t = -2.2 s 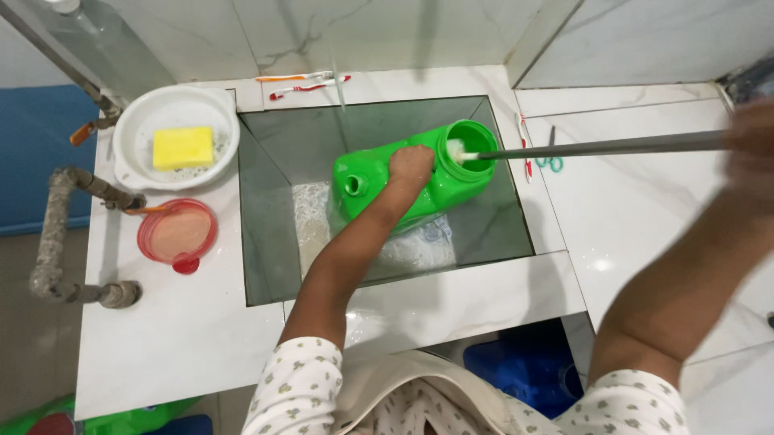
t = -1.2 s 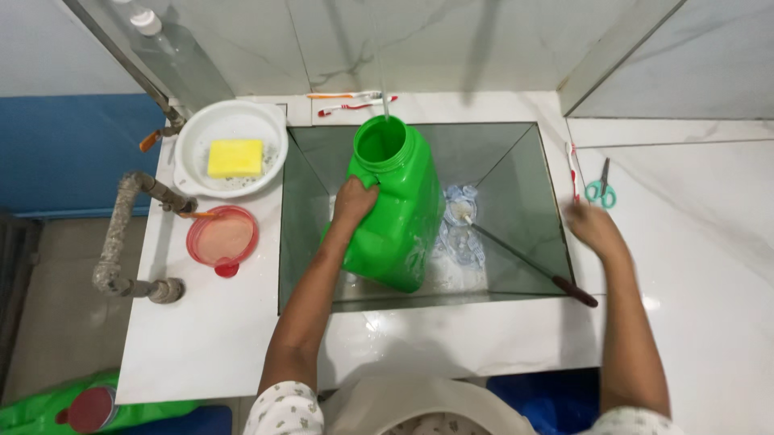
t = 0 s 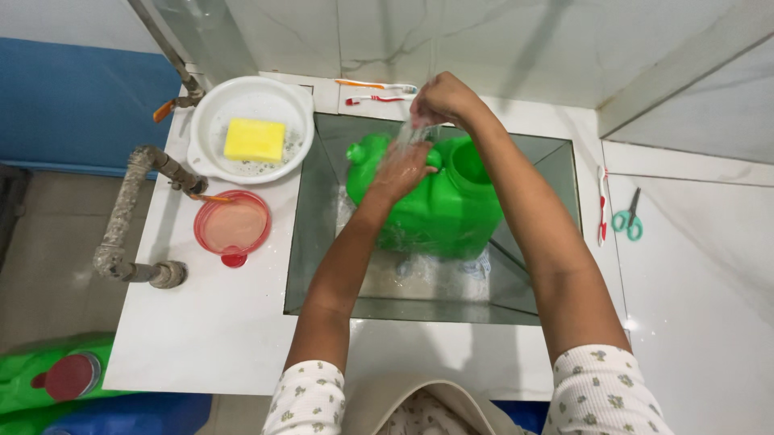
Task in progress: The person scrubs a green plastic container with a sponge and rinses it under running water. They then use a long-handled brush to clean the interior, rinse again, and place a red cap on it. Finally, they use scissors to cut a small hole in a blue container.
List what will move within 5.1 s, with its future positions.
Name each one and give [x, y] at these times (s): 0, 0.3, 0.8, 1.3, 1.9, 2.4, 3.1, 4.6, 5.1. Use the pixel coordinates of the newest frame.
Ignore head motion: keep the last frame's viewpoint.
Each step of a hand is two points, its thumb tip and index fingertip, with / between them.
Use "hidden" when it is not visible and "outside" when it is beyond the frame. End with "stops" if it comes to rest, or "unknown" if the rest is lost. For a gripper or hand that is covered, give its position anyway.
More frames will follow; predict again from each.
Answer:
green plastic jerrycan: [429, 205] [438, 208] [454, 209] [444, 205] [416, 219] [404, 220] [414, 203] [326, 152] [451, 200]
left hand: [436, 170]/[428, 144] [455, 187]/[458, 160] [453, 169]/[480, 158] [445, 168]/[446, 145] [405, 183]/[391, 184] [375, 200]/[362, 193] [410, 157]/[402, 159] [221, 277]/[249, 267] [310, 208]/[304, 185]
right hand: [422, 97]/[415, 107] [420, 95]/[413, 103] [416, 102]/[417, 108] [420, 106]/[415, 114] [421, 108]/[415, 119] [417, 110]/[413, 117] [419, 167]/[415, 130] [383, 14]/[402, 2] [537, 163]/[521, 161]

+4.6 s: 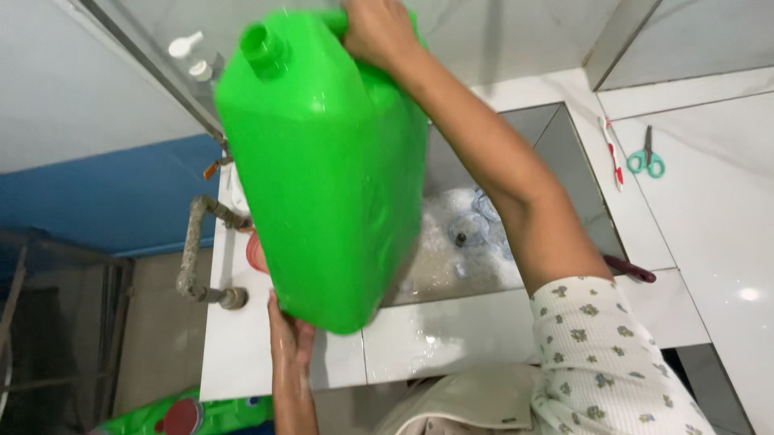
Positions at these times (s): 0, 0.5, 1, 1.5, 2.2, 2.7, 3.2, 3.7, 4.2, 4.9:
green plastic jerrycan: [327, 169] [444, 182] [512, 147] [477, 180] [429, 208] [433, 207] [458, 205] [428, 203] [409, 199] [320, 152]
left hand: [265, 292]/[288, 282] [310, 210]/[307, 196] [608, 151]/[595, 66] [373, 151]/[344, 135] [405, 200]/[396, 200] [400, 185]/[389, 175] [448, 166]/[440, 144] [404, 161]/[402, 176] [353, 230]/[368, 233] [271, 281]/[290, 269]
right hand: [342, 46]/[357, 31] [527, 131]/[514, 134] [511, 162]/[506, 158] [556, 140]/[570, 132] [411, 129]/[409, 128] [407, 115]/[404, 122] [410, 117]/[406, 124] [417, 159]/[403, 138] [381, 147]/[378, 105] [331, 7]/outside

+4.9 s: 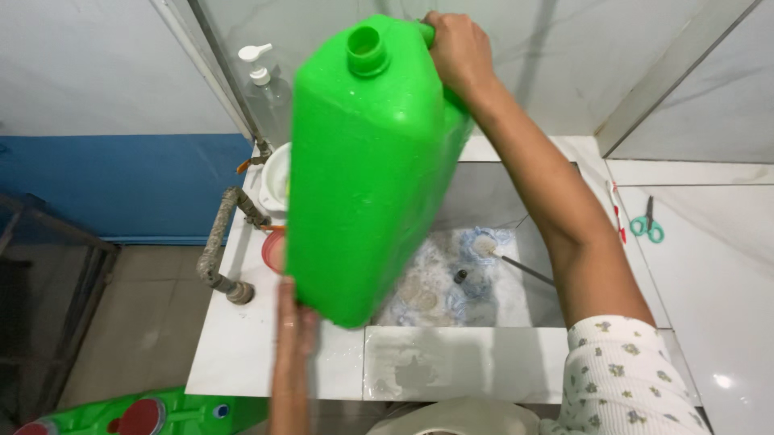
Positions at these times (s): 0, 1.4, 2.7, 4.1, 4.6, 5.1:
green plastic jerrycan: [369, 169] [384, 203] [519, 199] [440, 240] [465, 235] [450, 247]
left hand: [294, 282]/[311, 275] [300, 301]/[311, 299] [575, 186]/[573, 125] [410, 222]/[397, 219] [461, 200]/[451, 179] [432, 206]/[421, 221]
right hand: [409, 51]/[428, 42] [411, 88]/[430, 82] [527, 188]/[524, 183] [441, 157]/[439, 160] [437, 147]/[433, 154] [438, 158]/[439, 164]

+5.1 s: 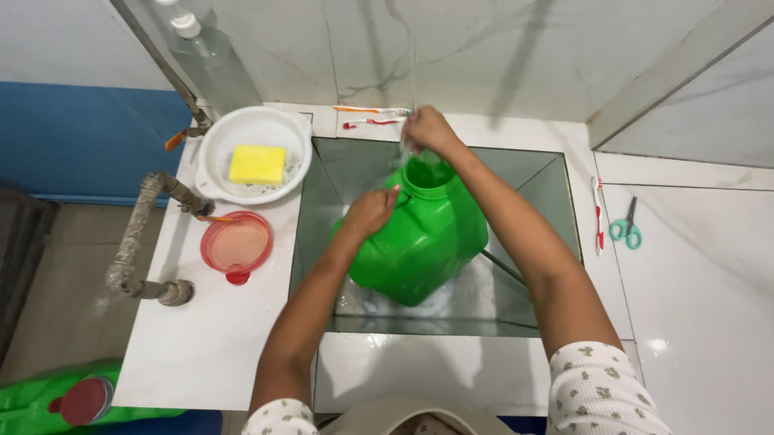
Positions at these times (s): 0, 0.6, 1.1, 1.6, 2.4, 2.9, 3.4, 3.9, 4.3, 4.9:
green plastic jerrycan: [417, 236] [408, 240] [341, 200] [309, 211] [335, 208] [340, 186] [460, 203] [494, 175] [511, 173] [498, 173]
orange valve lever: [218, 219] [218, 219] [218, 219] [218, 219] [218, 219] [218, 219] [218, 219] [198, 205] [191, 202] [180, 197]
left hand: [399, 190]/[387, 205] [335, 247]/[344, 248] [252, 300]/[278, 292] [201, 325]/[233, 308] [225, 315]/[252, 300] [217, 303]/[238, 283] [312, 157]/[311, 132] [215, 183]/[212, 182] [171, 175]/[165, 164] [168, 186]/[161, 177]
right hand: [408, 135]/[409, 142] [391, 195]/[392, 154] [353, 45]/[358, 13] [350, 57]/[363, 40] [346, 63]/[372, 54] [412, 87]/[419, 67] [436, 168]/[438, 165] [423, 221]/[424, 220] stops

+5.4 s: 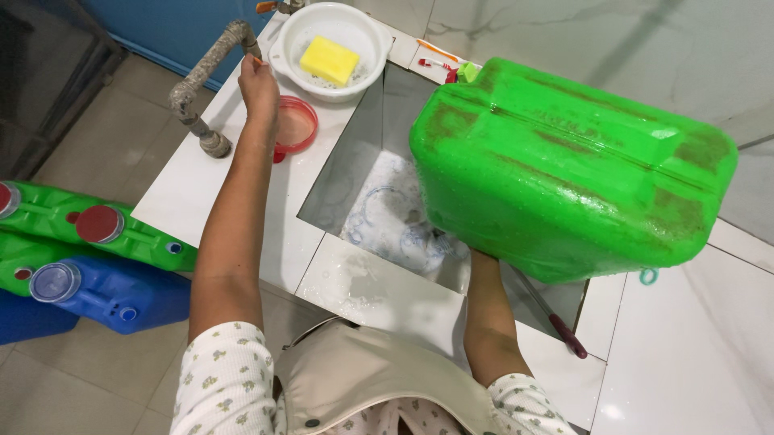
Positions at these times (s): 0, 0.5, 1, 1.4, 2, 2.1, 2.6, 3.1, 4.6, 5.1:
green plastic jerrycan: [571, 169] [570, 171] [561, 171] [563, 171] [552, 141] [573, 148] [572, 140] [541, 199] [520, 235] [520, 235]
small red cap: [278, 155] [278, 155] [278, 155] [278, 155] [278, 155] [278, 155] [278, 155] [275, 157] hidden [497, 100]
orange valve lever: [258, 60] [263, 63] [265, 74] [267, 83] [284, 91] stops
left hand: [264, 63]/[252, 53] [271, 65]/[254, 51] [273, 69]/[253, 51] [277, 88]/[267, 67] [375, 123]/[376, 100] [367, 123]/[379, 115] [384, 121]/[406, 114] [288, 158]/[249, 128] [501, 95]/[504, 96] [511, 91]/[513, 79]
right hand: [468, 189]/[471, 186] [466, 189]/[471, 184] [466, 186]/[472, 180] [468, 185]/[476, 178] [462, 187]/[470, 181] [469, 188]/[477, 182] [467, 194]/[477, 187] [592, 205]/[610, 200] [523, 76]/[518, 74] [514, 59]/[509, 66]

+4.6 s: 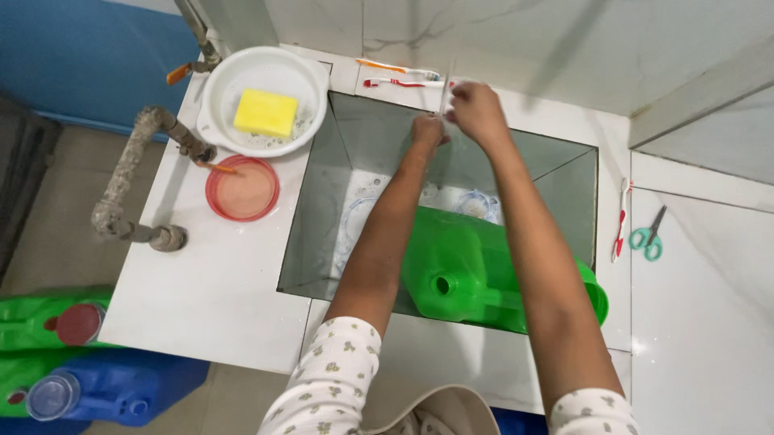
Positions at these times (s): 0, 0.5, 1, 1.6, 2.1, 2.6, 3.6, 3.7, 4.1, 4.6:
green plastic jerrycan: [490, 268] [490, 268] [490, 268] [490, 268] [507, 303] [506, 302] [492, 285] [493, 285] [475, 274] [475, 274]
small red cap: hidden [438, 123] [441, 134] [399, 242] [434, 293] [438, 296] [440, 287] stops
large red screw lid: [242, 188] [242, 188] [242, 188] [242, 188] [242, 188] [242, 188] [242, 188] [242, 188] [288, 194] [431, 148]
left hand: [443, 116]/[446, 116] [450, 114]/[449, 100] [441, 111]/[447, 115] [410, 251]/[404, 239] [452, 292]/[426, 303] [457, 333]/[462, 303] [445, 314]/[440, 288] [396, 267]/[394, 253] [307, 217]/[308, 196] [424, 110]/[430, 116]
right hand: [455, 108]/[449, 105] [439, 95]/[436, 103] [445, 95]/[446, 97] [470, 199]/[467, 190] [487, 273]/[483, 266] [486, 274]/[483, 268] [484, 271]/[480, 264] [481, 268]/[479, 263] [444, 118]/[442, 125] [434, 76]/[428, 85]

